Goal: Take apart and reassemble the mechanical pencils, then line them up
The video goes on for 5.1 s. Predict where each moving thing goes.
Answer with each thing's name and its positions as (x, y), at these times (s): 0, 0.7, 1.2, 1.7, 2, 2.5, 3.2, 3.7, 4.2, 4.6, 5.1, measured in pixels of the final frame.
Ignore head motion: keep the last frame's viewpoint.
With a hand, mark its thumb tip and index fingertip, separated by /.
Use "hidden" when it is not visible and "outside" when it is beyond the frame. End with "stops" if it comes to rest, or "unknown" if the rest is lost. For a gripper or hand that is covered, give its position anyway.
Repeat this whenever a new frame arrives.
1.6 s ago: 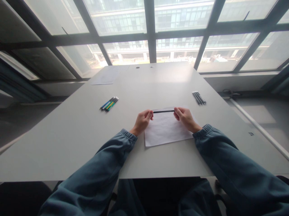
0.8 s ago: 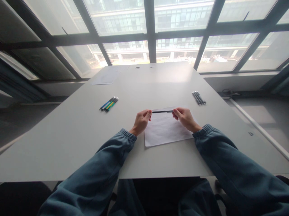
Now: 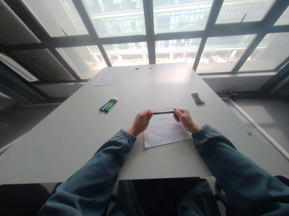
left hand: (152, 113)/(150, 119) (151, 111)/(147, 122) (155, 113)/(152, 108) (153, 112)/(152, 112) (153, 111)/(152, 114) (151, 111)/(150, 120) (153, 111)/(152, 108) (153, 113)/(153, 113) (153, 112)/(152, 114) (152, 111)/(152, 117) (150, 110)/(149, 121)
right hand: (174, 108)/(177, 118) (171, 111)/(171, 115) (172, 110)/(173, 115) (173, 110)/(173, 115) (172, 110)/(173, 115) (172, 111)/(173, 115) (173, 110)/(173, 114) (174, 109)/(175, 115) (174, 111)/(173, 113) stops

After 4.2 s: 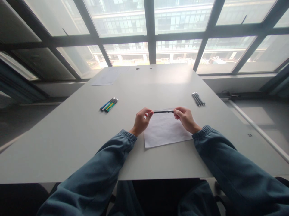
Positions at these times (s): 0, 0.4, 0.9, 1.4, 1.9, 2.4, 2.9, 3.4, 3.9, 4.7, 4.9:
black mechanical pencil barrel: (164, 112) (164, 112) (164, 112) (165, 111) (166, 111) (166, 111) (166, 111) (167, 110) (172, 105) (167, 111) (167, 112)
thin inner lead tube: hidden hidden hidden hidden hidden hidden hidden (155, 111) (148, 105) (159, 123) (160, 123)
left hand: (153, 112)/(152, 114) (153, 111)/(152, 117) (151, 110)/(150, 121) (154, 112)/(154, 114) (156, 114)/(156, 113) (155, 114)/(154, 114) (156, 115)/(157, 113) (150, 111)/(151, 112) (144, 107)/(145, 108) (156, 121)/(156, 122) (156, 121)/(156, 123)
right hand: (174, 111)/(174, 113) (174, 111)/(173, 113) (174, 111)/(173, 112) (176, 111)/(175, 111) (176, 111)/(175, 111) (176, 110)/(175, 111) (177, 110)/(176, 111) (178, 109)/(177, 110) (182, 106)/(181, 106) (175, 113)/(174, 110) (176, 115)/(174, 114)

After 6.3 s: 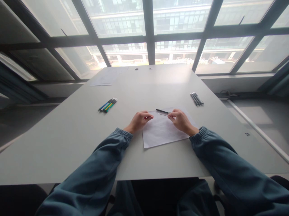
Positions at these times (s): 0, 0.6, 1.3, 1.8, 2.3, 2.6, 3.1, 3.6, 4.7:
left hand: (153, 117)/(153, 119) (149, 112)/(150, 114) (148, 116)/(151, 115) (147, 116)/(150, 112) (144, 112)/(148, 110) (145, 112)/(148, 111) (150, 115)/(151, 115) (152, 119)/(152, 119) (152, 116)/(152, 117)

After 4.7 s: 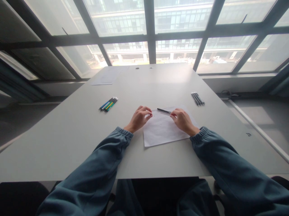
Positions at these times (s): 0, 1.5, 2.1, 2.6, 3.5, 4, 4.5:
thin inner lead tube: (166, 114) (161, 117) (161, 118) (160, 117) (163, 114) stops
small metal pencil tip cone: hidden hidden hidden hidden (148, 115) (149, 114) (154, 113)
left hand: (152, 115)/(152, 116) (155, 116)/(155, 115) (156, 117)/(157, 115) (157, 120)/(158, 116) (151, 117)/(150, 114) (149, 114)/(150, 115) (153, 113)/(153, 113)
right hand: (171, 115)/(171, 118) (167, 118)/(166, 119) (166, 118)/(165, 121) (166, 118)/(165, 121) (169, 115)/(168, 117) stops

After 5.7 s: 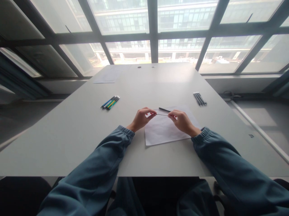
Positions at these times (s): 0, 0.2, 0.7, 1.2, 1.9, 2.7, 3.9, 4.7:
thin inner lead tube: (163, 115) (162, 115) (162, 117) (163, 117) (162, 114) (157, 110) (154, 108) hidden
left hand: (157, 114)/(156, 114) (157, 115)/(157, 114) (159, 117)/(158, 117) (160, 118)/(161, 117) (158, 114)/(158, 116) (153, 110)/(154, 112) (149, 108)/(150, 109) (155, 113)/(155, 114)
right hand: (169, 116)/(168, 118) (169, 116)/(168, 118) (168, 117)/(167, 120) (168, 117)/(167, 120) (169, 114)/(166, 115) (172, 113)/(172, 114) (177, 109)/(175, 110) (172, 115)/(168, 114)

